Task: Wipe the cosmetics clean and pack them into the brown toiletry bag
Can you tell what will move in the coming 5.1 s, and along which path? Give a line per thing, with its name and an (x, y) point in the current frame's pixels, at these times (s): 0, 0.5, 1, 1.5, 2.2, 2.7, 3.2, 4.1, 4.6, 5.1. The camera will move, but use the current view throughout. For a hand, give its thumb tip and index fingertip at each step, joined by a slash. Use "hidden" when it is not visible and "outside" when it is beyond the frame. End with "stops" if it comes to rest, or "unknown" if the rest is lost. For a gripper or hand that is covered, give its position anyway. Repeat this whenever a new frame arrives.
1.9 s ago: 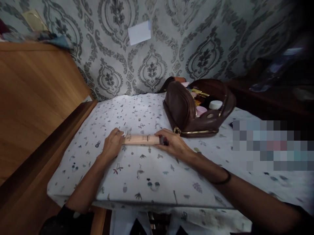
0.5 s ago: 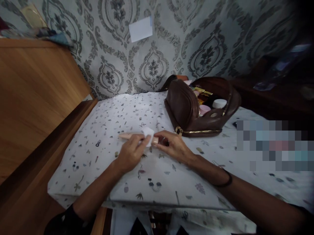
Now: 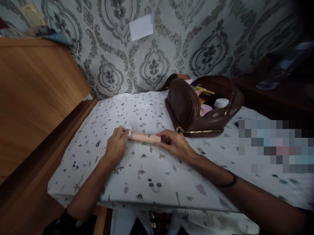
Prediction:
white wipe: (129, 131) (147, 135) (127, 130) (140, 135) (149, 137) (125, 134) (153, 139) (148, 137) (126, 133) (138, 131)
left hand: (123, 136)/(129, 131) (141, 144)/(150, 135) (122, 134)/(127, 125) (134, 139)/(141, 133) (143, 145)/(152, 136) (120, 137)/(124, 135) (146, 147)/(156, 139) (142, 146)/(151, 138) (121, 136)/(127, 129) (133, 139)/(142, 130)

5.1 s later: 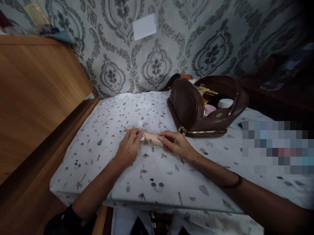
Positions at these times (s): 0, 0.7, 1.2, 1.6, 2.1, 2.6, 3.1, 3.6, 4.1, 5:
white wipe: (140, 131) (151, 138) (154, 137) (133, 131) (137, 128) (147, 136) (133, 130) (163, 140) (127, 137) (126, 137)
left hand: (135, 139)/(144, 129) (145, 144)/(154, 137) (146, 145)/(158, 135) (127, 136)/(134, 125) (135, 138)/(141, 129) (136, 142)/(149, 132) (136, 142)/(137, 132) (162, 145)/(165, 134) (125, 122)/(121, 131) (116, 108)/(115, 125)
right hand: (157, 138)/(155, 139) (156, 144)/(155, 139) (158, 138)/(155, 137) (158, 138)/(154, 137) (157, 144)/(156, 137) (158, 144)/(155, 138) (159, 140)/(157, 134) (160, 139)/(164, 145) (160, 138)/(161, 143) (163, 137)/(162, 142)

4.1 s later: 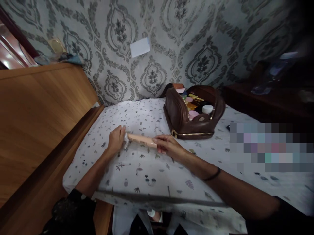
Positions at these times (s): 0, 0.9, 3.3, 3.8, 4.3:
peach cosmetic tube with dark cap: (143, 141) (140, 136) (209, 94) (198, 97) (194, 102)
white wipe: (126, 139) (124, 139) (164, 141) (159, 141) (160, 142)
left hand: (124, 127)/(121, 134) (116, 116)/(116, 129) (165, 123)/(162, 135) (159, 126)/(156, 137) (162, 129)/(157, 138)
right hand: (152, 139)/(154, 144) (153, 138)/(154, 142) (203, 98)/(208, 98) (191, 101)/(196, 98) (185, 100)/(187, 96)

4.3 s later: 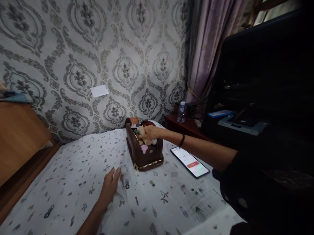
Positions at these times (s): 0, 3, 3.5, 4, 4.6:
white wipe: (121, 183) (103, 165) (82, 170) (87, 166) (87, 166)
left hand: (121, 168)/(119, 179) (106, 155)/(107, 163) (85, 163)/(85, 160) (140, 150)/(135, 136) (152, 149)/(150, 138)
right hand: (137, 135)/(139, 131) (136, 121)/(136, 122) (151, 122)/(151, 123) (152, 135)/(150, 129) (151, 136)/(147, 129)

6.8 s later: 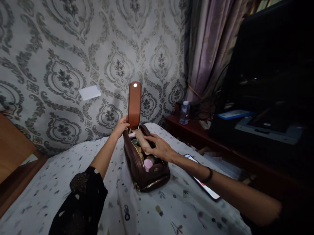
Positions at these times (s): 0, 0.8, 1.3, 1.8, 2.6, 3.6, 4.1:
left hand: (132, 125)/(134, 117) (136, 137)/(137, 125) (137, 143)/(136, 130) (138, 138)/(132, 126) (155, 171)/(141, 143) (144, 164)/(143, 144) (148, 168)/(144, 145)
right hand: (143, 150)/(142, 136) (150, 145)/(146, 132) (149, 147)/(145, 132) (141, 139)/(139, 125) (148, 151)/(143, 136) (148, 168)/(147, 144) (149, 167)/(147, 145)

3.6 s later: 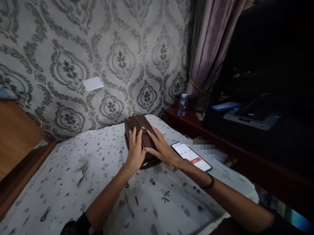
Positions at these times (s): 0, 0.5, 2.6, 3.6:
left hand: (143, 146)/(142, 130) (146, 150)/(143, 131) (130, 115)/(128, 114) unknown
right hand: (146, 149)/(146, 130) (146, 148)/(146, 131) (138, 145)/(140, 132) (137, 147)/(141, 133)

